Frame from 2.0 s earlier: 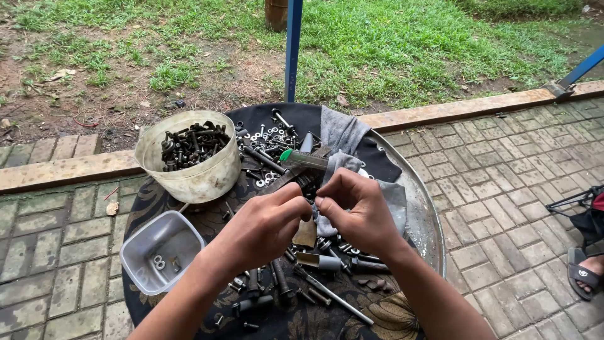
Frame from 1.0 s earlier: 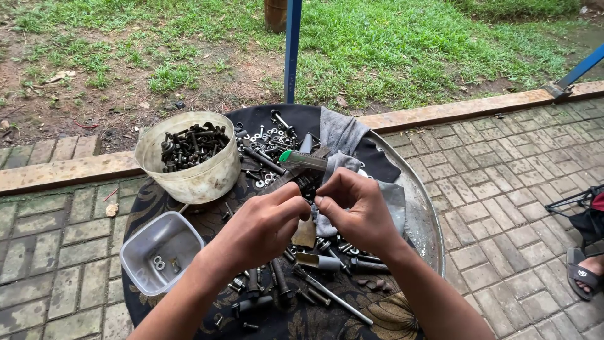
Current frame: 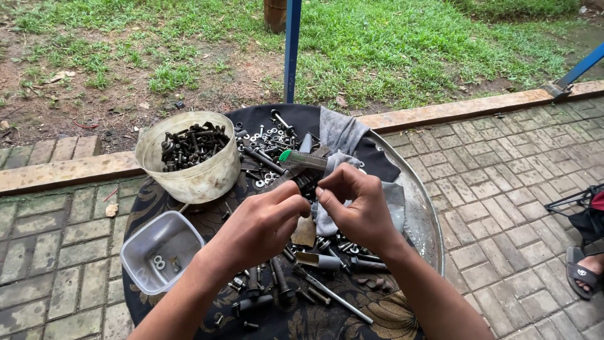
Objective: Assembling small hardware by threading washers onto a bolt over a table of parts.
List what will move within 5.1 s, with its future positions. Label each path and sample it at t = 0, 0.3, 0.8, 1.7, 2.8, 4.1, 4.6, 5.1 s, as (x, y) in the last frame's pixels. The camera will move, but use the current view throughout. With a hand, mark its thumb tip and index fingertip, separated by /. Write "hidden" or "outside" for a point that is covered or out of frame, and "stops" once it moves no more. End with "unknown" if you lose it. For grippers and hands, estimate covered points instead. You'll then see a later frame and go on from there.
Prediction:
right hand: (320, 191)/(319, 186) (330, 179)/(329, 174) (317, 191)/(317, 187) (313, 205)/(310, 199) (313, 209)/(309, 205) (315, 205)/(312, 200) stops

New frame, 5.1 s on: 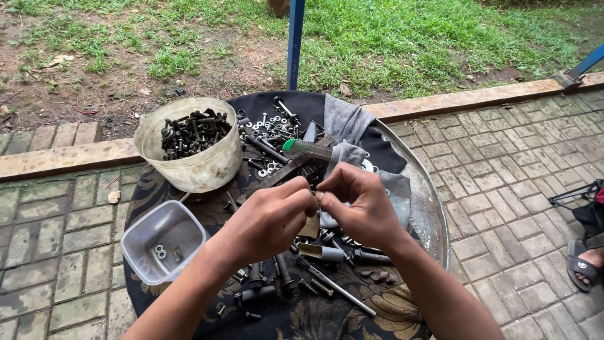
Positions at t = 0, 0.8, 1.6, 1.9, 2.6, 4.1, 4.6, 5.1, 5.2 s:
short metal bolt with round flanged head: (316, 197) (314, 198) (315, 198) (316, 198) (314, 197) (315, 201) (315, 206) (317, 212) (317, 212)
left hand: (302, 204)/(306, 215) (300, 200)/(305, 210) (302, 204)/(305, 213) (301, 205)/(304, 216) (299, 202)/(304, 213) (309, 200)/(320, 200) (309, 204)/(315, 209) (314, 208)/(318, 210) (316, 209)/(319, 210)
right hand: (319, 195)/(315, 191) (318, 195)/(314, 191) (316, 192)/(313, 188) (318, 196)/(314, 192) (317, 198)/(315, 193) (324, 193)/(325, 186) (315, 211)/(306, 208) (316, 217)/(308, 215) (316, 218)/(309, 215)

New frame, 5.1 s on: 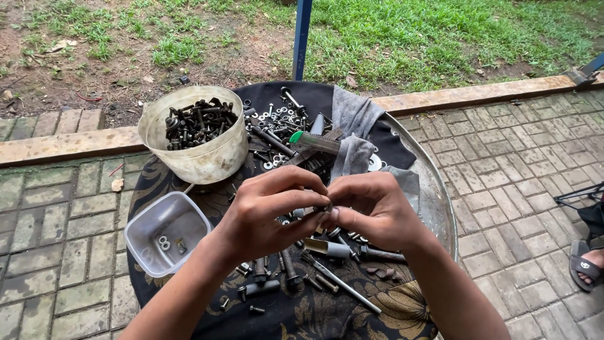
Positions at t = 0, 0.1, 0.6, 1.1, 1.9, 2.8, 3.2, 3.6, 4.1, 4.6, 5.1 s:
short metal bolt with round flanged head: (327, 209) (328, 209) (325, 207) (321, 210) (325, 202) (322, 208) (322, 205) (320, 205) (321, 196) (319, 191) (320, 172)
left hand: (325, 205)/(329, 207) (326, 206)/(330, 208) (317, 214)/(326, 206) (319, 214)/(315, 216) (319, 198)/(325, 204) (320, 207)/(324, 208) (320, 205)/(324, 208) (320, 209)/(316, 207) (317, 201)/(323, 198) (312, 192)/(321, 193) (318, 172)/(329, 161)
right hand: (326, 213)/(317, 211) (325, 214)/(318, 212) (327, 213)/(323, 211) (326, 211)/(324, 209) (339, 205)/(341, 199) (334, 212)/(335, 208) (335, 209)/(335, 206) (330, 207)/(328, 203) (326, 191)/(326, 186) (325, 190)/(325, 181) (330, 171)/(329, 167)

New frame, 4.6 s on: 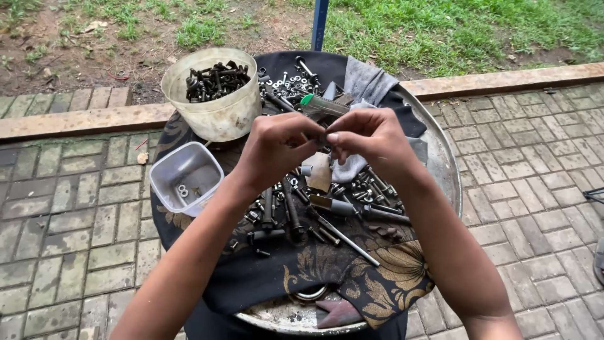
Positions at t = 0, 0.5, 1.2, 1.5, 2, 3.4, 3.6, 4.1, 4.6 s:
short metal bolt with round flanged head: (324, 139) (325, 119) (326, 114) (329, 121) (320, 120) (328, 117) (329, 119) (331, 120) (333, 123)
left hand: (317, 139)/(325, 137) (322, 118)/(332, 104) (320, 111)/(319, 108) (324, 119)/(322, 104) (317, 128)/(315, 105) (319, 114)/(328, 107) (324, 117)/(328, 109) (326, 121)/(328, 111) (329, 124)/(329, 115)
right hand: (330, 139)/(330, 132) (334, 121)/(334, 117) (333, 115)/(346, 115) (334, 119)/(342, 114) (320, 128)/(323, 113) (337, 122)/(344, 118) (335, 123)/(340, 120) (337, 122)/(345, 117) (339, 124)/(349, 119)

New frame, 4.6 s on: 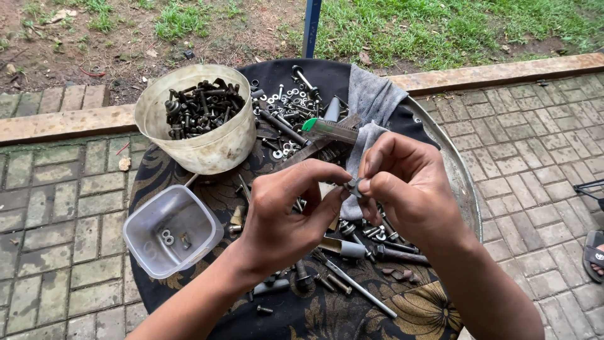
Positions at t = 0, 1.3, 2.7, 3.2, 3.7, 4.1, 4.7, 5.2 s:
short metal bolt with round flanged head: (350, 186) (353, 186) (354, 188) (355, 191) (357, 197) (359, 205) (348, 193) (348, 195)
small flat dark gray piece: (359, 187) (361, 194) (362, 189) (364, 194) (365, 200) (367, 205) (359, 193) (356, 204)
left hand: (346, 189)/(347, 182) (345, 192)/(345, 188) (338, 196)/(338, 200) (343, 198)/(342, 204) (341, 203)/(338, 211) (340, 208)/(339, 218) (348, 198)/(312, 203) (344, 201)/(319, 203)
right hand: (357, 184)/(369, 178) (357, 190)/(373, 184) (362, 186)/(384, 177) (361, 192)/(386, 181) (366, 198)/(386, 186) (370, 203)/(386, 189) (362, 191)/(380, 178) (349, 206)/(365, 199)

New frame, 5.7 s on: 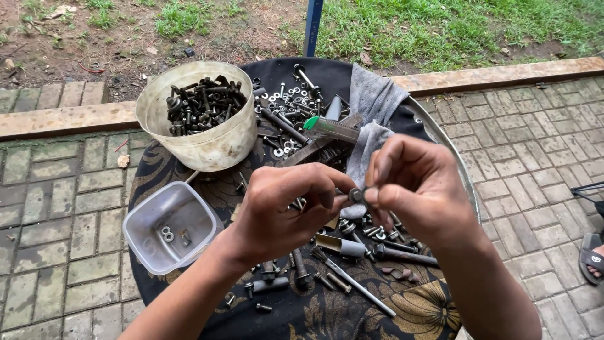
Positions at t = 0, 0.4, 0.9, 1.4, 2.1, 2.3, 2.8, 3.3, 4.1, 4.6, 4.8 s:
short metal bolt with round flanged head: (356, 195) (355, 191) (353, 193) (354, 199) (354, 200) (354, 195) (349, 193) (348, 196) (346, 186) (344, 183) (343, 182)
small flat dark gray piece: (364, 196) (361, 199) (362, 195) (363, 202) (362, 200) (361, 196) (358, 195) (356, 196) (355, 185) (352, 186) (357, 188)
left hand: (349, 200)/(325, 207) (341, 194)/(326, 206) (335, 196)/(335, 206) (335, 205)/(335, 209) (341, 206)/(334, 210) (340, 200)/(333, 209) (325, 193)/(346, 188) (339, 199)/(341, 187) (331, 189)/(340, 181) (338, 187)/(334, 177) (333, 187)/(322, 186)
right hand: (363, 195)/(380, 186) (357, 202)/(375, 191) (360, 192)/(381, 184) (360, 203)/(381, 193) (359, 201)/(378, 192) (359, 198)/(378, 185) (355, 195)/(372, 186) (353, 197)/(369, 187) (354, 183)/(370, 175) (350, 185)/(362, 180) (359, 185)/(374, 178)

